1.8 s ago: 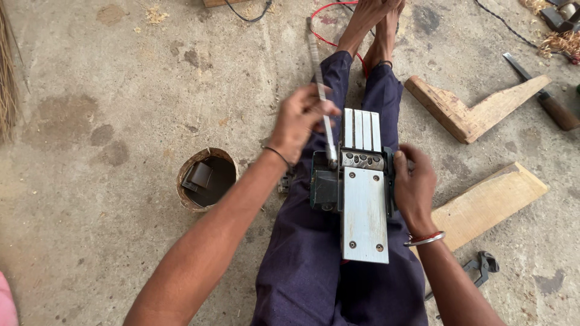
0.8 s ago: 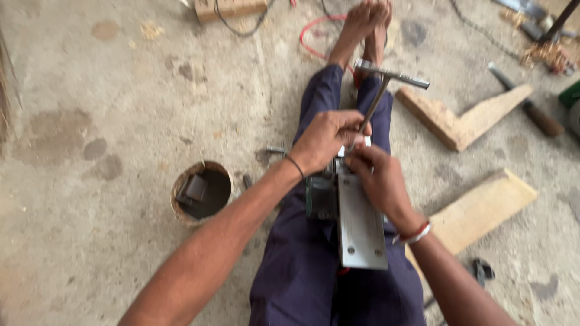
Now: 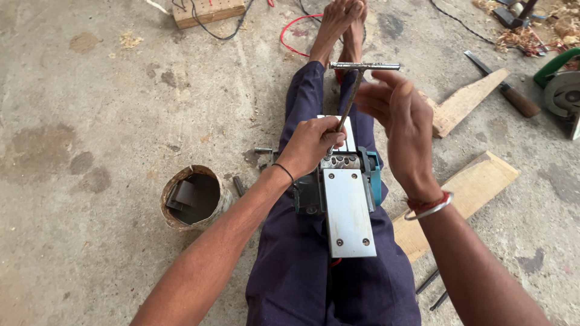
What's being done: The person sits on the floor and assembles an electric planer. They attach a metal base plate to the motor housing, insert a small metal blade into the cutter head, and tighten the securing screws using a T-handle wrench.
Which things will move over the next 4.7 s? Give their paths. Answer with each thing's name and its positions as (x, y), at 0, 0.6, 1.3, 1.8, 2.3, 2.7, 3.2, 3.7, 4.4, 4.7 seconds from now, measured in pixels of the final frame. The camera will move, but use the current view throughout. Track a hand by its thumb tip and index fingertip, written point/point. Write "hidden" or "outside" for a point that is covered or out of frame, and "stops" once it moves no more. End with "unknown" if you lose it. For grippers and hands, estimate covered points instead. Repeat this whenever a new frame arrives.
metal T-handle wrench: (347, 107) (345, 117) (342, 123) (336, 133) (332, 137) (330, 135) (338, 115) (340, 117) (334, 117) (334, 121)
left hand: (345, 133)/(339, 137) (343, 141)/(337, 149) (391, 70)/(401, 37) (404, 110)/(386, 118) (398, 100)/(378, 112) (371, 71)/(350, 90) (346, 53)/(351, 72) (357, 101)/(363, 87) (336, 108)/(346, 104) (346, 108)/(343, 106)
right hand: (407, 89)/(374, 80) (409, 65)/(359, 83) (396, 81)/(352, 91) (369, 85)/(347, 104) (352, 97)/(347, 119) (348, 85)/(338, 100) (370, 83)/(340, 102) (349, 111)/(333, 112) (331, 121)/(316, 119) (325, 123)/(326, 121)

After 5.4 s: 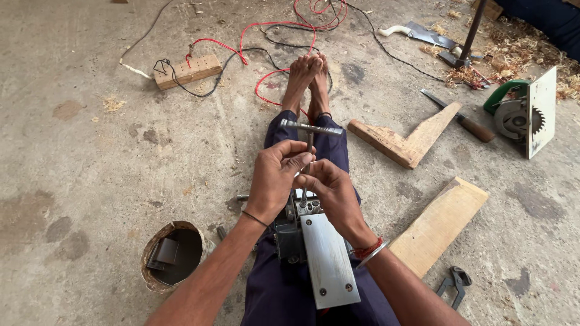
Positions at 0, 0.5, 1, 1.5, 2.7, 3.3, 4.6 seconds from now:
metal T-handle wrench: (307, 165) (303, 167) (304, 166) (304, 164) (240, 190) (205, 214) (205, 214)
left hand: (309, 154)/(311, 152) (313, 162)/(310, 159) (314, 164)/(311, 161) (309, 161)/(311, 158) (236, 166)/(235, 165) (287, 188)/(286, 187) (313, 205)/(304, 203)
right hand: (301, 176)/(300, 174) (299, 185)/(298, 174) (300, 190)/(293, 178) (305, 184)/(296, 183) (313, 182)/(308, 178) (332, 185)/(332, 186) (328, 198)/(325, 198)

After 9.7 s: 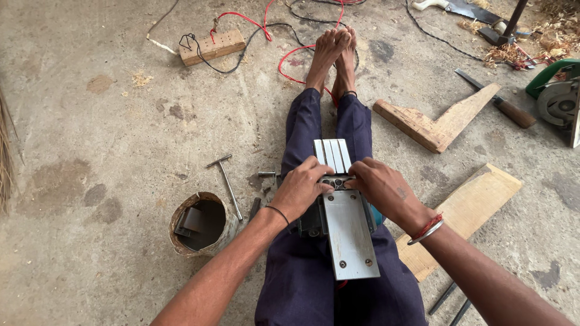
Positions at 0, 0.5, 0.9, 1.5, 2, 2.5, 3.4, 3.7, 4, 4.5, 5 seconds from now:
left hand: (332, 191)/(332, 175) (334, 189)/(332, 177) (334, 189)/(330, 175) (331, 186)/(329, 179) (333, 186)/(322, 182) (332, 187)/(324, 181) (332, 185)/(329, 176) (333, 186)/(333, 179) (331, 177)/(327, 172) (331, 169)/(331, 166) (331, 169)/(334, 162)
right hand: (352, 183)/(355, 178) (351, 182)/(357, 182) (354, 181)/(355, 177) (349, 181)/(344, 178) (353, 183)/(343, 178) (350, 182)/(343, 179) (354, 181)/(349, 177) (355, 182)/(346, 174) (352, 180)/(343, 177) (357, 181)/(343, 177) (352, 183)/(353, 176)

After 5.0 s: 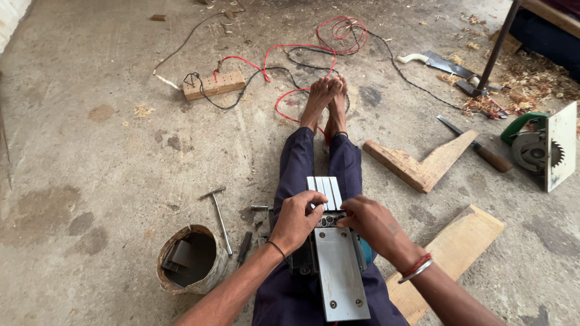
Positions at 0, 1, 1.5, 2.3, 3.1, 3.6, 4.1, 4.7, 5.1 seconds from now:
electric planer with silver base plate: (331, 245) (331, 244) (332, 244) (332, 241) (330, 230) (328, 227) (329, 231) (331, 239) (331, 239)
small metal bolt: hidden hidden hidden hidden hidden hidden hidden (326, 201) (342, 200)
left hand: (322, 207)/(326, 200) (327, 214)/(327, 209) (326, 214)/(327, 211) (325, 214)/(325, 209) (322, 215)/(321, 211) (321, 215)/(320, 212) (321, 215)/(319, 210) (331, 207)/(328, 203) (336, 206)/(337, 192)
right hand: (343, 222)/(343, 214) (341, 222)/(337, 207) (342, 221)/(344, 219) (340, 221)/(343, 213) (340, 220)/(343, 216) (338, 213)/(338, 216) (342, 217)/(337, 214) (339, 200)/(327, 198) (353, 190)/(336, 204)

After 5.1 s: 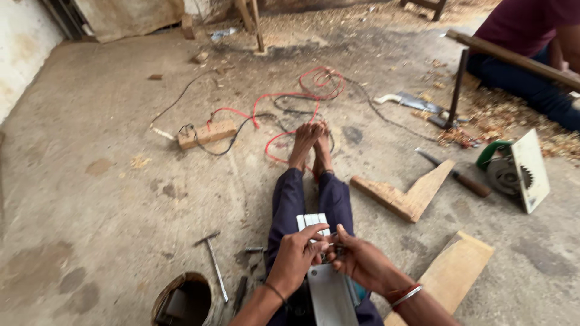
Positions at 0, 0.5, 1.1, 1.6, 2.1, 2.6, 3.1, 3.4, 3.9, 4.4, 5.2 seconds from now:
left hand: (326, 244)/(327, 230) (320, 254)/(321, 251) (323, 252)/(317, 251) (322, 254)/(316, 255) (323, 255)/(315, 255) (323, 253)/(315, 252) (325, 255)/(316, 253) (324, 257)/(321, 255) (326, 256)/(322, 256) (323, 259)/(321, 254) (326, 254)/(317, 255)
right hand: (341, 226)/(326, 242) (340, 240)/(331, 235) (342, 229)/(333, 239) (342, 231)/(332, 242) (342, 233)/(331, 242) stops

